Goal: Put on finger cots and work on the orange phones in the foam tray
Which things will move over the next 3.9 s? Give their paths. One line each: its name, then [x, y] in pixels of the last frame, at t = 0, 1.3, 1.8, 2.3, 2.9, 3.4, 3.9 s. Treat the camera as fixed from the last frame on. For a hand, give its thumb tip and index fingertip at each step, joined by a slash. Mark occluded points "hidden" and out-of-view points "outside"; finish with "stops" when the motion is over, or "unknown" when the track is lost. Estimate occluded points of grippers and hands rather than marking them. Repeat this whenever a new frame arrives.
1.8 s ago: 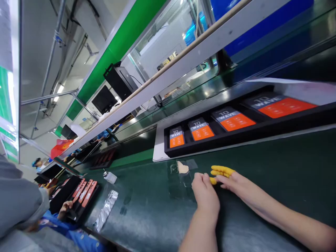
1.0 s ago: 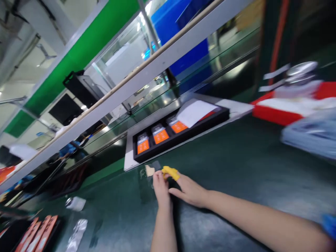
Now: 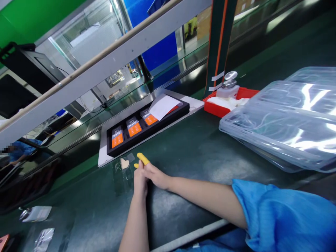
white paper sheet: [164, 106] [164, 106] [186, 90] [184, 96] stops
left hand: [139, 160]/[146, 169] [150, 161]/[153, 160] [153, 163]/[161, 164] [144, 161]/[152, 162] [132, 162]/[141, 159] [143, 161]/[150, 160] [145, 162]/[147, 167]
right hand: [140, 170]/[135, 160] [148, 144]/[143, 136] [177, 101]/[179, 97] unknown

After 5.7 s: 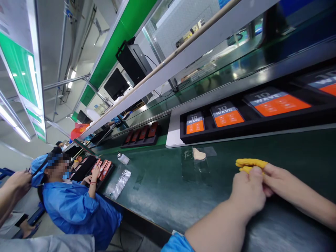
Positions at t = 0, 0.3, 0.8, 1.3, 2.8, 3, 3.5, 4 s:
black foam tray of orange-backed phones: [141, 136] [141, 136] [141, 136] [141, 136] [147, 131] [146, 131] [151, 149] [163, 164]

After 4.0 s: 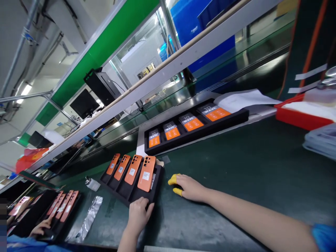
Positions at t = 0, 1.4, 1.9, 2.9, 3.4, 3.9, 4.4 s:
black foam tray of orange-backed phones: [131, 181] [143, 188] stops
left hand: [150, 202]/[148, 205] [165, 165]/[168, 167] [173, 173]/[175, 169] [173, 173]/[175, 170] [177, 173]/[173, 164] [180, 178]/[174, 163] [183, 179]/[173, 162]
right hand: [175, 188]/[169, 185] [187, 176]/[178, 171] [180, 175]/[175, 171] [181, 170]/[175, 167] [181, 166]/[176, 164] [180, 166]/[180, 164] [177, 171]/[177, 169]

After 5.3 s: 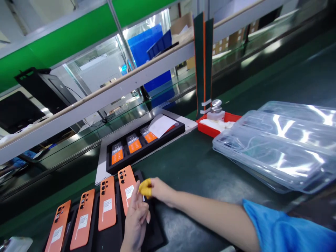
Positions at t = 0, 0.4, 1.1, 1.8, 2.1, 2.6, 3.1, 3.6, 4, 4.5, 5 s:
white paper sheet: [162, 125] [162, 125] [177, 116] [181, 105] stops
left hand: [146, 202]/[137, 182] [145, 200]/[137, 181] [143, 197]/[137, 183] [132, 192]/[140, 183] [133, 192]/[143, 184] [147, 193]/[144, 197] [142, 194]/[144, 199] [142, 202]/[151, 193] [140, 199]/[151, 189] [139, 197]/[154, 198] [133, 191]/[140, 188]
right hand: [138, 191]/[140, 189] [158, 155]/[151, 151] [169, 123]/[169, 116] [142, 205]/[139, 201] [143, 206]/[143, 205] [145, 190]/[144, 189] [143, 199]/[140, 196] [144, 208]/[143, 201] [144, 192]/[144, 191] [144, 199]/[143, 196] [142, 203]/[139, 194]

